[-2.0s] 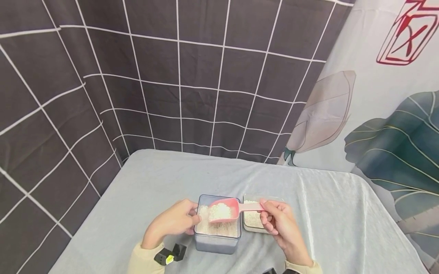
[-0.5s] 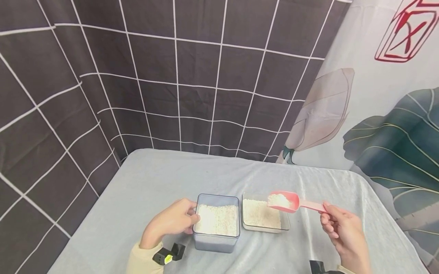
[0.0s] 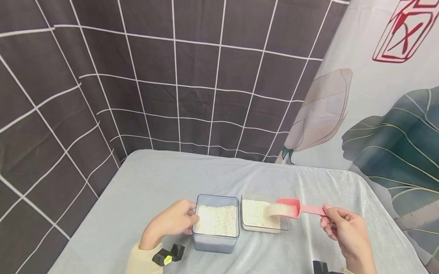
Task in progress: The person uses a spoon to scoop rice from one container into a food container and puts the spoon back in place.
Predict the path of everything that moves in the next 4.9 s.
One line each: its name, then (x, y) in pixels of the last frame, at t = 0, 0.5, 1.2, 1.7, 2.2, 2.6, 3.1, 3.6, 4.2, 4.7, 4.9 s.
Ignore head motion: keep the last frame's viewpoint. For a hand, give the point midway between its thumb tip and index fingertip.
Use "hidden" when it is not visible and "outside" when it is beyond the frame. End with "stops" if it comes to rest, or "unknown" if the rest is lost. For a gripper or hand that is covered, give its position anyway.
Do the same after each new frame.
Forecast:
pink plastic scoop: (296, 209) (299, 208) (280, 200) (250, 204) (237, 213) (229, 217) (221, 219) (219, 217) (229, 209) (234, 207) (238, 205)
right hand: (326, 211) (327, 211) (314, 202) (282, 204) (259, 212) (247, 218) (240, 218) (243, 214) (258, 208) (264, 206) (268, 205)

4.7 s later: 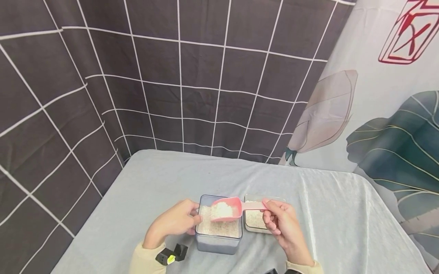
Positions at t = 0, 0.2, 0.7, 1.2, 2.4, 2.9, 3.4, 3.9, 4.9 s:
pink plastic scoop: (237, 208) (241, 206) (261, 201) (283, 200) (284, 208) (276, 202) (250, 207) (234, 216) (221, 219)
right hand: (267, 208) (272, 206) (293, 204) (317, 205) (311, 208) (306, 205) (280, 207) (253, 215) (244, 220)

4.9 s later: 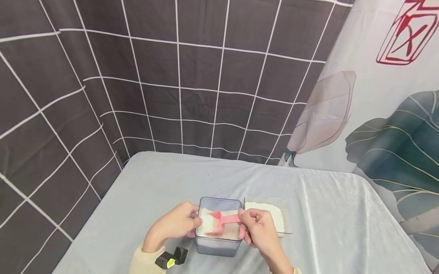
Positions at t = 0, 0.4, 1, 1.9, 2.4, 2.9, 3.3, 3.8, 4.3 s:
pink plastic scoop: (221, 221) (221, 217) (229, 214) (239, 211) (257, 206) (282, 205) (296, 210) (300, 213) (301, 214)
right hand: (244, 222) (249, 218) (258, 214) (271, 210) (289, 210) (315, 211) (329, 215) stops

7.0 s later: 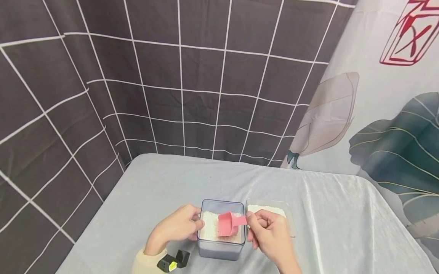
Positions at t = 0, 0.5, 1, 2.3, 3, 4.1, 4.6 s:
pink plastic scoop: (232, 223) (224, 225) (222, 226) (237, 217) (256, 211) (280, 214) (284, 211)
right hand: (251, 222) (244, 226) (250, 224) (269, 217) (290, 214) (308, 216) (314, 215)

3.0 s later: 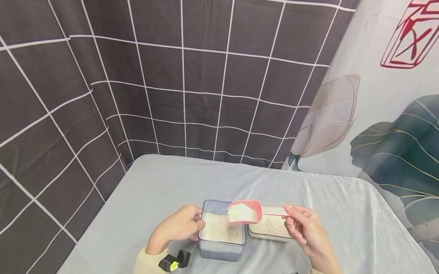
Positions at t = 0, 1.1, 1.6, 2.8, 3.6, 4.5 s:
pink plastic scoop: (257, 212) (282, 215) (285, 212) (239, 222) (226, 227) (228, 222)
right hand: (291, 214) (309, 218) (315, 217) (262, 222) (244, 229) (257, 222)

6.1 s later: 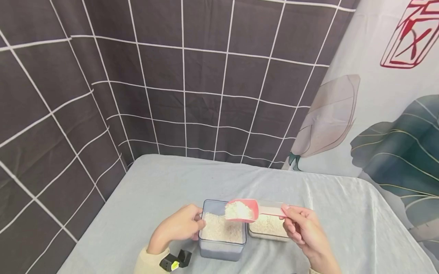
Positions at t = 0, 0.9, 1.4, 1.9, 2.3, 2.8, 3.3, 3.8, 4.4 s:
pink plastic scoop: (254, 211) (290, 208) (291, 217) (296, 218) (300, 217) (302, 213) (289, 203) (251, 211) (233, 221)
right hand: (290, 217) (324, 216) (321, 222) (324, 222) (327, 223) (330, 219) (323, 213) (285, 214) (255, 221)

